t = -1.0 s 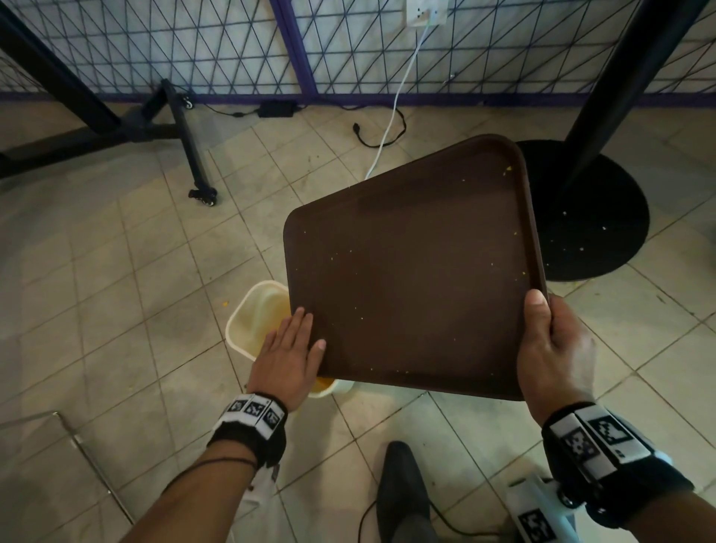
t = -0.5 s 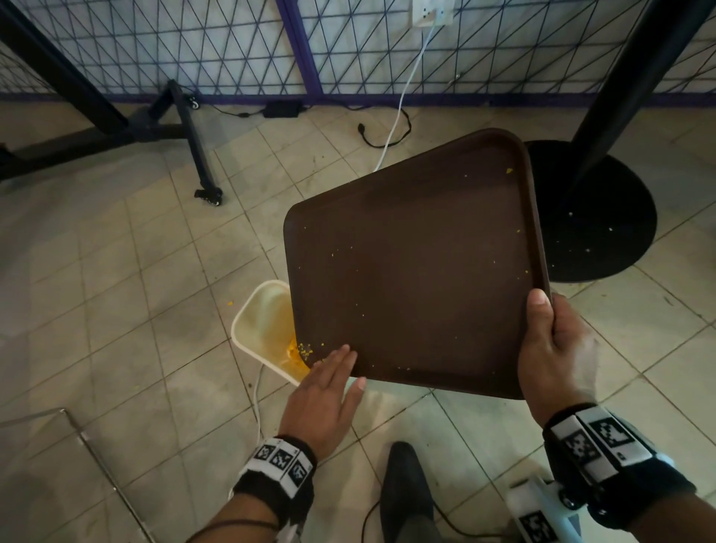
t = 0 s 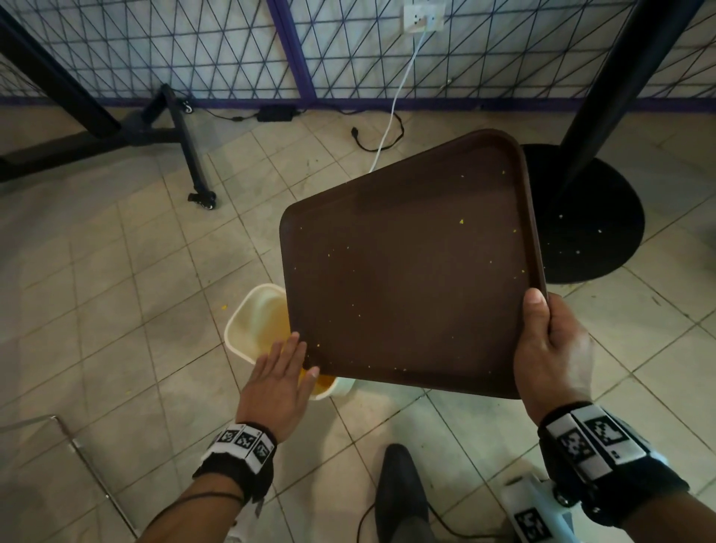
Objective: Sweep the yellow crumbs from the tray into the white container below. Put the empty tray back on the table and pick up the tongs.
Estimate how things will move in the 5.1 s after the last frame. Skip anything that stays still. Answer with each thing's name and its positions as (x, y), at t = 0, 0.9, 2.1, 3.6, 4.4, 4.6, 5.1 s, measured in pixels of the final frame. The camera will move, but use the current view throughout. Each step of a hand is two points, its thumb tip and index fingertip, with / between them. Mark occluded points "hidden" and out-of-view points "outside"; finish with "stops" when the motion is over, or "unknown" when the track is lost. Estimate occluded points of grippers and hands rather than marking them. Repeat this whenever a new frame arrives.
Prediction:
brown plastic tray: (415, 272) (419, 276) (444, 308) hidden hidden hidden outside
left hand: (313, 369)/(305, 344) (308, 373)/(295, 343) (301, 323)/(301, 318) unknown
right hand: (537, 289)/(515, 308) (544, 290)/(522, 311) (579, 309)/(560, 321) unknown

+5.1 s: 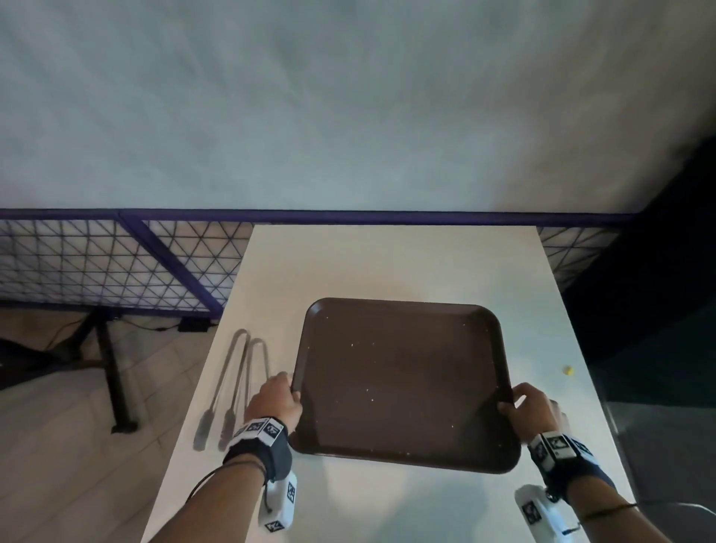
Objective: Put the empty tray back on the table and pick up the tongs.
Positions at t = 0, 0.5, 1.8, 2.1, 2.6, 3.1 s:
metal tongs with dark tips: (227, 386) (227, 386) (227, 383) (231, 382) (345, 375) (368, 373)
shiny metal tongs: (256, 378) (256, 378) (261, 391) (280, 387) (399, 377) (420, 374)
left hand: (296, 389)/(294, 386) (302, 394)/(296, 387) (215, 409)/(219, 379) (219, 402)/(225, 374) (331, 392)/(333, 361) (359, 389)/(356, 363)
right hand: (501, 405)/(509, 404) (500, 400)/(508, 401) (269, 407)/(270, 397) (289, 397)/(290, 389) (418, 390)/(414, 380) (441, 389)/(440, 380)

